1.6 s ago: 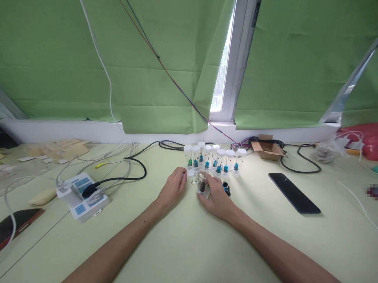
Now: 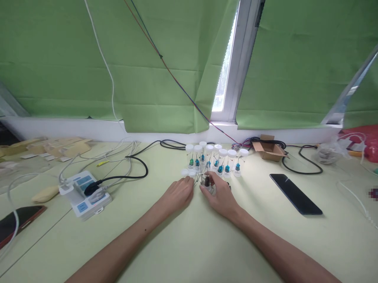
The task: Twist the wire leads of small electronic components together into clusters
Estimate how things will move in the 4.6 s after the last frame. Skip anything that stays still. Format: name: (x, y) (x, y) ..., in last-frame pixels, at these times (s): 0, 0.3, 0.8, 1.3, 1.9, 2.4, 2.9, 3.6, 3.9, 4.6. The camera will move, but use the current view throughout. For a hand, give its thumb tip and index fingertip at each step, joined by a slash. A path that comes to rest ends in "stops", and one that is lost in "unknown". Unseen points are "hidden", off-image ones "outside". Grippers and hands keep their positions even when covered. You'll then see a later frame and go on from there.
clear vial with dark components: (207, 182) (211, 180) (215, 176) (215, 176) (215, 176) (215, 177) (215, 178) (215, 178) (214, 179) (211, 180)
left hand: (190, 188)/(191, 191) (194, 186)/(194, 190) (189, 176)/(190, 177) (190, 175)/(193, 172) (191, 176)/(195, 175) (189, 177)/(193, 179) (190, 178)/(196, 181) (193, 177)/(196, 179) (193, 175)/(194, 179) (191, 175)/(195, 176)
right hand: (204, 187)/(204, 176) (207, 183)/(206, 173) (216, 178)/(212, 169) (215, 180)/(210, 170) (216, 180)/(210, 170) (217, 181)/(210, 171) (217, 181)/(210, 172) (215, 181)/(210, 171) (214, 182)/(208, 173) (210, 184)/(206, 175)

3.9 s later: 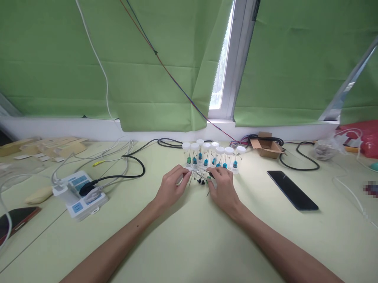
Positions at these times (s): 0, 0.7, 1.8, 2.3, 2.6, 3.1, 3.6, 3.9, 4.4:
clear vial with dark components: (211, 177) (208, 178) (199, 187) (197, 188) (197, 190) (197, 189) (197, 188) (198, 189) (199, 192)
left hand: (189, 174)/(191, 178) (188, 173)/(192, 174) (187, 172)/(188, 168) (180, 163)/(184, 165) (178, 161)/(182, 166) (181, 166)/(186, 167) (183, 164)/(193, 172) (192, 171)/(193, 177) (192, 177)/(189, 183)
right hand: (211, 180)/(205, 171) (207, 183)/(203, 173) (197, 194)/(195, 184) (196, 196)/(193, 185) (196, 199)/(193, 188) (198, 197)/(194, 187) (197, 196)/(193, 183) (198, 196)/(195, 188) (201, 200)/(201, 196)

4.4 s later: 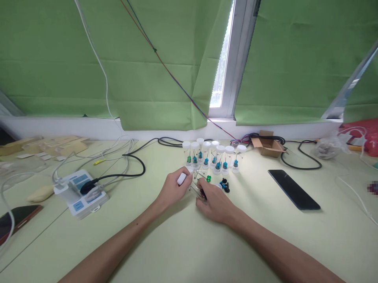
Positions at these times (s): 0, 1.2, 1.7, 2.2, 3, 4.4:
clear vial with dark components: (199, 191) (197, 191) (197, 191) (202, 183) (197, 179) (198, 192)
white vial cap: (181, 178) (180, 181) (180, 180) (192, 166) (196, 161) (217, 179)
left hand: (193, 176)/(189, 182) (188, 174)/(182, 185) (188, 174)/(184, 185) (196, 177)/(195, 174) (194, 175)/(194, 175) (205, 195)/(206, 186)
right hand: (201, 199)/(201, 195) (203, 200)/(198, 195) (203, 200)/(198, 194) (196, 189)/(198, 184) (194, 192)/(194, 176) (212, 173)/(213, 182)

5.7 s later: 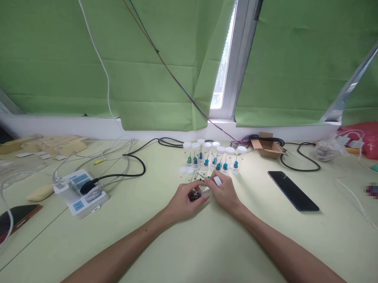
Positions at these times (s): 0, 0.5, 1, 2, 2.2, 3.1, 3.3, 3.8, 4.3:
clear vial with dark components: (198, 193) (198, 193) (198, 193) (197, 192) (197, 190) (197, 202) stops
left hand: (206, 196)/(208, 187) (207, 196)/(208, 187) (207, 196)/(208, 187) (207, 193)/(207, 186) (206, 190)/(207, 186) (205, 187)/(208, 202) stops
right hand: (206, 178)/(214, 186) (209, 176)/(213, 185) (210, 175)/(213, 185) (208, 177)/(211, 177) (204, 179)/(209, 169) (204, 179)/(207, 177) stops

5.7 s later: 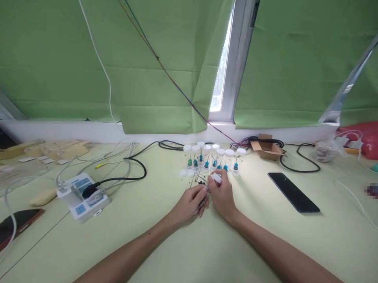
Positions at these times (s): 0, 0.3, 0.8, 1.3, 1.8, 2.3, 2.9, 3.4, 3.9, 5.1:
clear vial with dark components: (201, 200) (201, 196) (205, 197) (207, 200) (208, 200) (209, 202) (206, 197) (204, 193) (206, 207) (207, 202)
white vial cap: (217, 178) (217, 177) (216, 172) (222, 177) (222, 177) (221, 181) (208, 182) (204, 176) (217, 182) (217, 178)
left hand: (207, 188)/(208, 201) (211, 195)/(214, 195) (212, 199)/(212, 193) (212, 203)/(210, 199) (212, 204)/(210, 198) (214, 206)/(211, 202) (209, 205)/(212, 201) (208, 204)/(208, 201) (207, 214)/(209, 208) (206, 210)/(205, 205)
right hand: (209, 177)/(213, 177) (210, 178)/(215, 173) (211, 176)/(213, 169) (216, 174)/(216, 178) (217, 173)/(216, 178) (212, 180)/(214, 178) (204, 194)/(208, 192) (200, 190)/(205, 188) (209, 183)/(208, 180) (211, 175)/(210, 179)

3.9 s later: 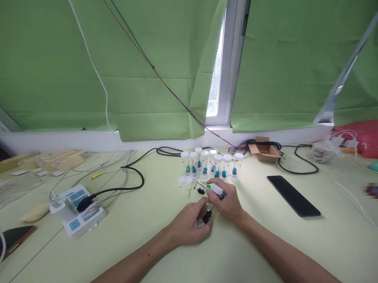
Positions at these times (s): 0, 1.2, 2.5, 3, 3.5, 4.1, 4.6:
clear vial with dark components: (206, 216) (207, 210) (168, 173) (172, 172) stops
white vial cap: (216, 189) (216, 185) (165, 160) (170, 160) stops
left hand: (208, 222)/(209, 216) (207, 218)/(205, 213) (175, 174)/(169, 170) (177, 177)/(173, 172) (175, 175)/(167, 174) (198, 202)/(197, 202) (201, 206)/(202, 210)
right hand: (208, 190)/(207, 187) (210, 182)/(209, 186) (211, 183)/(208, 179) (207, 185)/(205, 183) (205, 187)/(203, 191) (205, 187)/(212, 201) (230, 144)/(230, 146)

